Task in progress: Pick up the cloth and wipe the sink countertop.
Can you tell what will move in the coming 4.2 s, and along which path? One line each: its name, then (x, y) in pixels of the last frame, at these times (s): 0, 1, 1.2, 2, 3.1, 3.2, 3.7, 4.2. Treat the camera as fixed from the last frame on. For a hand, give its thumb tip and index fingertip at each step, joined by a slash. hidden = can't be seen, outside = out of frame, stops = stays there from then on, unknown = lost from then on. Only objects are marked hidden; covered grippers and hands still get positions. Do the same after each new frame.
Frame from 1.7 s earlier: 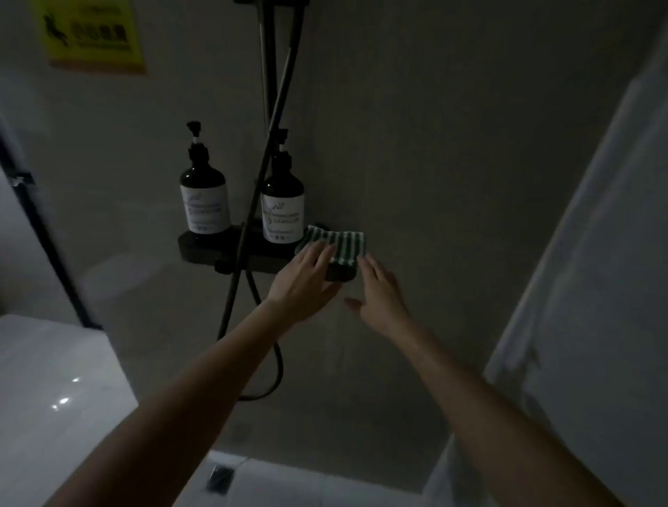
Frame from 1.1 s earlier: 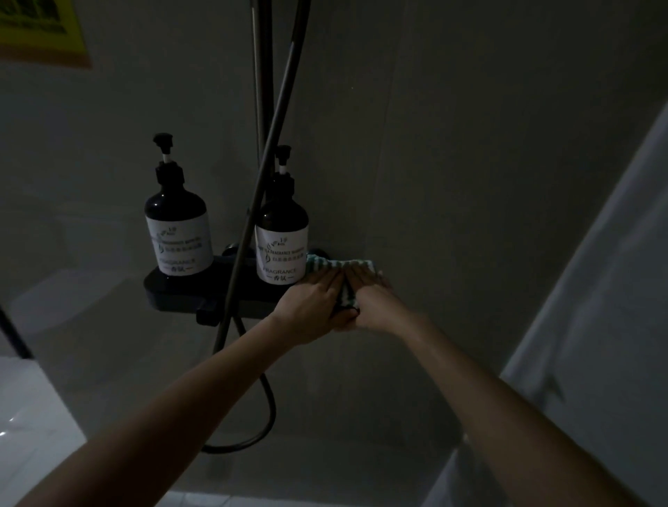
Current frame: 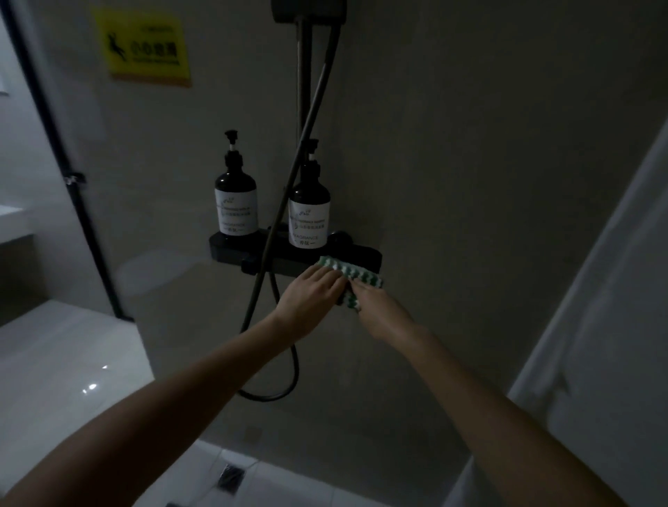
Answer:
green and white striped cloth: (351, 279) outside outside outside outside outside outside outside
left hand: (321, 309)/(336, 286) outside outside outside outside outside outside outside
right hand: (359, 299)/(347, 274) outside outside outside outside outside outside outside

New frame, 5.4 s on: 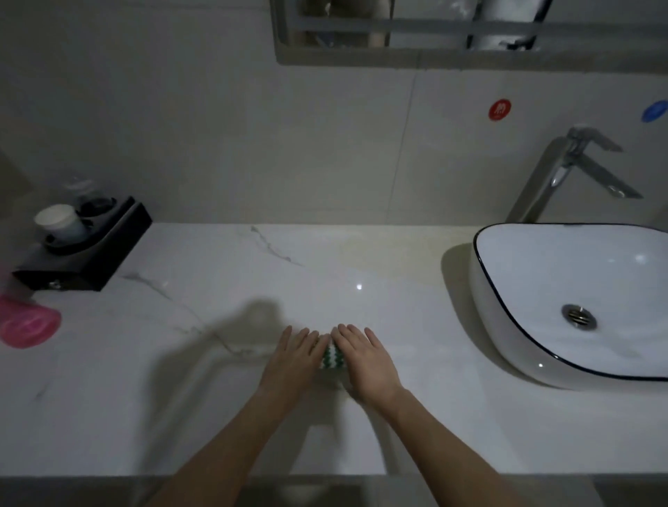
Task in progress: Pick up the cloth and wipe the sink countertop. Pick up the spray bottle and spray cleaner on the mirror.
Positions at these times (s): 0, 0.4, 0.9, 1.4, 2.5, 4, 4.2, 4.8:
green and white striped cloth: (332, 355) (332, 371) (326, 378) (327, 379) (302, 356) (29, 231) (37, 237) (44, 244)
left hand: (307, 375)/(322, 340) (320, 419)/(325, 394) (284, 380)/(276, 371) (265, 406)/(259, 387) (208, 390)/(215, 342) (6, 306)/outside outside (13, 310)/(2, 302)
right hand: (355, 407)/(337, 357) (346, 400)/(338, 356) (315, 385)/(320, 343) (295, 407)/(313, 340) (308, 364)/(299, 336) (50, 237)/(34, 220) (68, 243)/(39, 222) (83, 252)/(50, 230)

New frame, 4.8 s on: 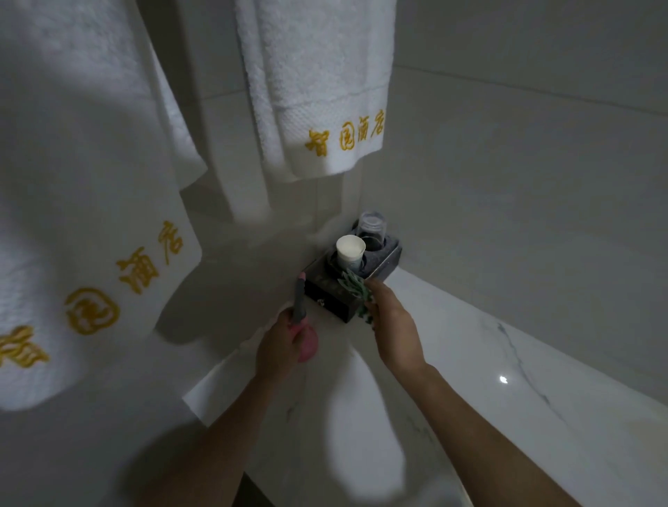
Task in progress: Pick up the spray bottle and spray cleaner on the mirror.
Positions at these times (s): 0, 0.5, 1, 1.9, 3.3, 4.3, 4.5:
green and white striped cloth: (358, 293) (351, 296) (366, 314) outside hidden hidden hidden
pink spray bottle: (303, 329) (302, 335) (300, 336) outside outside outside outside
left hand: (304, 329)/(298, 313) (323, 334)/(291, 287) (311, 327)/(292, 297) outside unknown
right hand: (383, 315)/(368, 283) (373, 316)/(360, 286) (380, 324)/(372, 302) outside unknown

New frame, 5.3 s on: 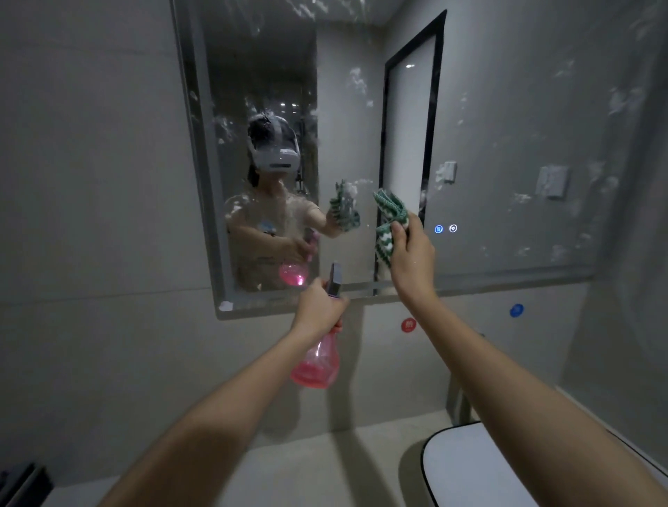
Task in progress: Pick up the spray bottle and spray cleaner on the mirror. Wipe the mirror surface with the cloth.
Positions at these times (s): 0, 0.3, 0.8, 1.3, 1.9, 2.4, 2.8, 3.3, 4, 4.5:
green and white striped cloth: (389, 222) (423, 233) (442, 242) (429, 244) (353, 180) (285, 157) (274, 174) (253, 221) (248, 232) (237, 229)
pink spray bottle: (318, 350) (343, 360) (349, 366) (334, 351) (205, 293) (136, 270) (162, 263) (176, 284) (174, 300) (168, 292)
left hand: (343, 300)/(337, 294) (369, 310)/(362, 305) (372, 324)/(370, 315) (360, 310)/(353, 296) (233, 246)/(226, 235) (163, 223)/(162, 205) (186, 221)/(184, 204) (194, 243)/(191, 230) (192, 259)/(190, 245) (185, 250)/(182, 235)
right hand: (399, 221)/(394, 222) (432, 230)/(424, 232) (448, 240)/(443, 237) (433, 243)/(426, 244) (355, 186)/(356, 186) (261, 155)/(277, 135) (242, 188)/(259, 157) (226, 232)/(227, 204) (224, 242)/(224, 214) (219, 241)/(210, 213)

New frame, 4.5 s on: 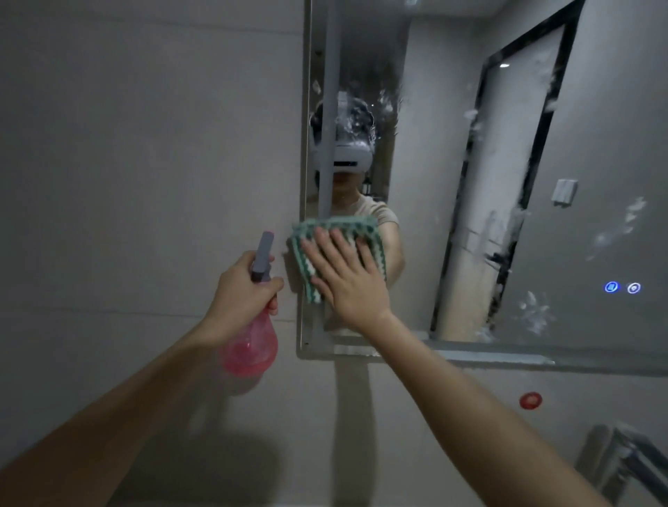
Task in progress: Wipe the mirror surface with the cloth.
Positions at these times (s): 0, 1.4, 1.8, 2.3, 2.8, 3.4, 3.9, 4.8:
green and white striped cloth: (339, 258) (425, 174) (397, 269) (389, 303) (468, 184) (499, 235) (536, 262) (491, 308)
pink spray bottle: (252, 331) (288, 318) (280, 367) (283, 388) (326, 343) (375, 339) (410, 345) (413, 362)
left hand: (276, 280)/(274, 260) (310, 267)/(308, 255) (302, 319)/(301, 307) (303, 343)/(302, 330) (353, 294)/(358, 274) (404, 297)/(408, 267) (435, 299)/(437, 275) (434, 319)/(442, 306)
right hand: (315, 271)/(309, 236) (393, 185)/(406, 145) (366, 282)/(382, 247) (360, 315)/(366, 282) (436, 194)/(453, 157) (472, 227)/(499, 206) (504, 268)/(529, 235) (463, 318)/(471, 285)

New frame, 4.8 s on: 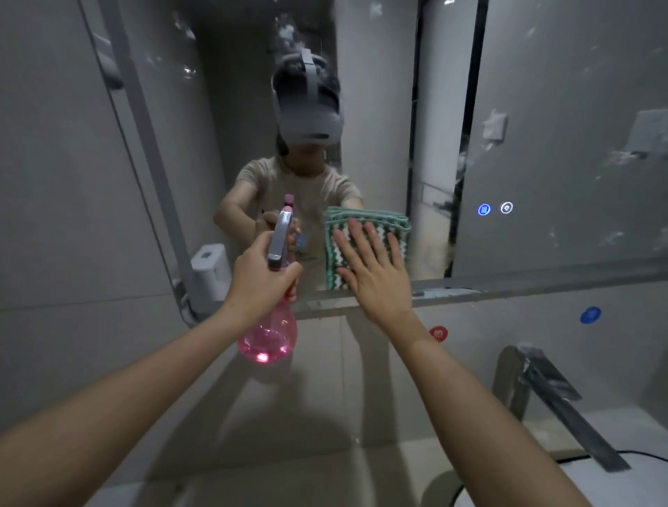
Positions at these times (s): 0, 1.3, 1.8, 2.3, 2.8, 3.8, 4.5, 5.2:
green and white striped cloth: (367, 249) (410, 266) (422, 269) (414, 257) (446, 260) (411, 231) (412, 173) (431, 185)
pink spray bottle: (269, 314) (280, 340) (286, 332) (339, 323) (361, 345) (344, 333) (330, 305) (350, 281)
left hand: (294, 267)/(295, 252) (302, 289)/(302, 265) (311, 282)/(307, 253) (347, 269)/(344, 258) (368, 288)/(367, 275) (353, 280)/(350, 270) (335, 256)/(334, 244) (361, 229)/(361, 216)
right hand: (342, 263)/(343, 228) (388, 286)/(389, 248) (381, 272)/(412, 247) (397, 280)/(385, 254) (420, 284)/(417, 253) (382, 254)/(382, 216) (386, 197)/(379, 160) (403, 202)/(400, 165)

